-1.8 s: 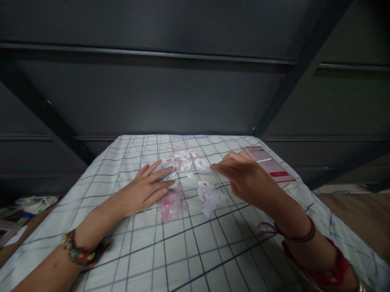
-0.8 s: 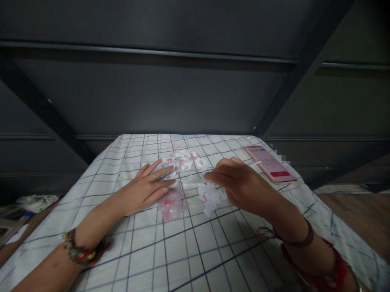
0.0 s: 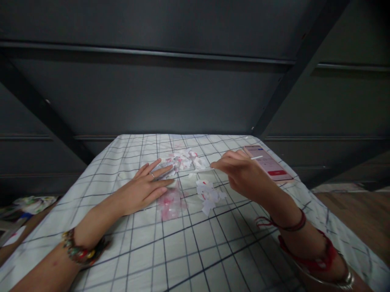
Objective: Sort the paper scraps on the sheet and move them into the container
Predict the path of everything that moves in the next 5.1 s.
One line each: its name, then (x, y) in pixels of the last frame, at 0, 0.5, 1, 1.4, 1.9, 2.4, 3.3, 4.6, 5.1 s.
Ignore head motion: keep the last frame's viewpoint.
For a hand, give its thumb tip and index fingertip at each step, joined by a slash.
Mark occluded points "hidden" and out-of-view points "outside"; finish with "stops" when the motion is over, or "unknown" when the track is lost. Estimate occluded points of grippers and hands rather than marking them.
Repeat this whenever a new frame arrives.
white plastic scraper card: (207, 170) (215, 169) (208, 171) (197, 176) (198, 173) (218, 162) (212, 168) (209, 166) (209, 166)
left hand: (167, 188)/(175, 182) (167, 189)/(175, 182) (166, 187)/(174, 181) (159, 179)/(163, 168) (151, 178)/(144, 166) (167, 189)/(177, 179) (167, 189)/(177, 181) (173, 187)/(179, 178) (172, 189)/(178, 180)
right hand: (233, 168)/(214, 173) (238, 167)/(221, 174) (234, 170)/(213, 174) (223, 177)/(203, 183) (224, 172)/(204, 176) (245, 163)/(223, 163) (239, 170)/(218, 174) (235, 168)/(214, 171) (236, 168)/(213, 169)

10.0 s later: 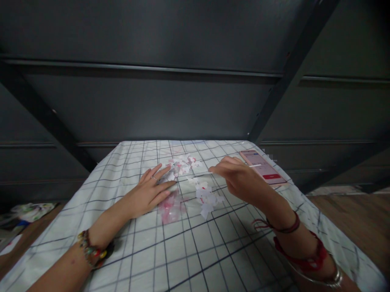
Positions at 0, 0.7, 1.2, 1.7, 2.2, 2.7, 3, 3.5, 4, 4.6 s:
white plastic scraper card: (205, 174) (207, 175) (208, 177) (213, 174) (204, 170) (200, 174) (199, 175) (202, 174) (203, 177) (200, 191)
right hand: (229, 174)/(211, 178) (228, 174)/(212, 180) (232, 171)/(215, 179) (234, 168)/(216, 174) (226, 172)/(207, 173) (223, 176)/(205, 179) (222, 176)/(206, 179) (225, 175)/(207, 177) (228, 179)/(209, 181) (224, 185)/(208, 193)

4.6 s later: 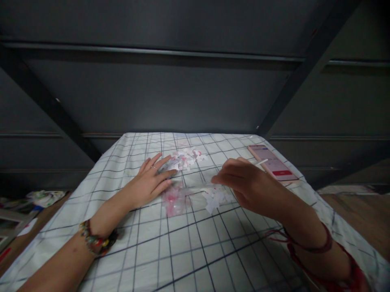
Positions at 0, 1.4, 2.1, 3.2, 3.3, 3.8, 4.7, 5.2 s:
white plastic scraper card: (207, 185) (213, 165) (218, 161) (222, 168) (218, 164) (223, 181) (260, 215) (277, 213)
small pile of white paper scraps: (215, 198) (215, 198) (215, 198) (215, 198) (215, 198) (217, 200) (257, 237) (262, 247)
right hand: (235, 179)/(216, 187) (229, 165)/(217, 167) (238, 159)/(228, 162) (240, 160)/(230, 168) (240, 159)/(229, 165) (242, 164)/(239, 176) (297, 196)/(275, 203) (318, 220)/(282, 214)

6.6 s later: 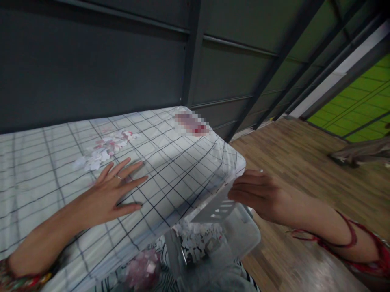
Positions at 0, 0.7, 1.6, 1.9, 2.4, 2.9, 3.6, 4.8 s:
white plastic scraper card: (216, 204) (138, 147) (88, 170) (102, 177) (84, 195) (82, 209) (82, 215) (110, 198)
small pile of pink scraps: (112, 187) (112, 187) (112, 187) (118, 192) (111, 200) (114, 205) (114, 213) (115, 231)
left hand: (139, 204)/(148, 180) (96, 182)/(96, 162) (63, 180)/(55, 166) (62, 181)/(52, 169) stops
right hand: (237, 198)/(228, 204) (152, 137)/(145, 140) (108, 157)/(101, 165) (120, 151)/(114, 163) (117, 177)/(102, 187) (116, 176)/(110, 190) (123, 202)/(98, 206) (137, 194)/(119, 196)

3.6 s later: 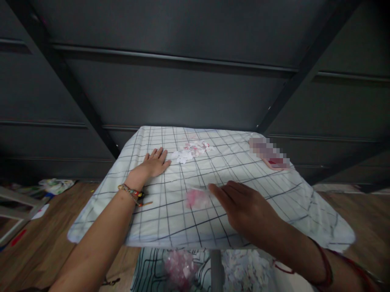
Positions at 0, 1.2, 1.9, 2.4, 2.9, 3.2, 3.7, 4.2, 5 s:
white plastic scraper card: (202, 189) (215, 187) (181, 250) (181, 261) (212, 153) (201, 152) (205, 152) stops
small pile of pink scraps: (198, 199) (194, 212) (173, 257) (174, 271) (174, 271) hidden hidden hidden hidden
right hand: (231, 196)/(210, 189) (238, 195)/(220, 189) (224, 257)/(198, 250) (229, 275)/(202, 260) (228, 150)/(220, 148) (216, 147)/(203, 148) (222, 152)/(209, 153) stops

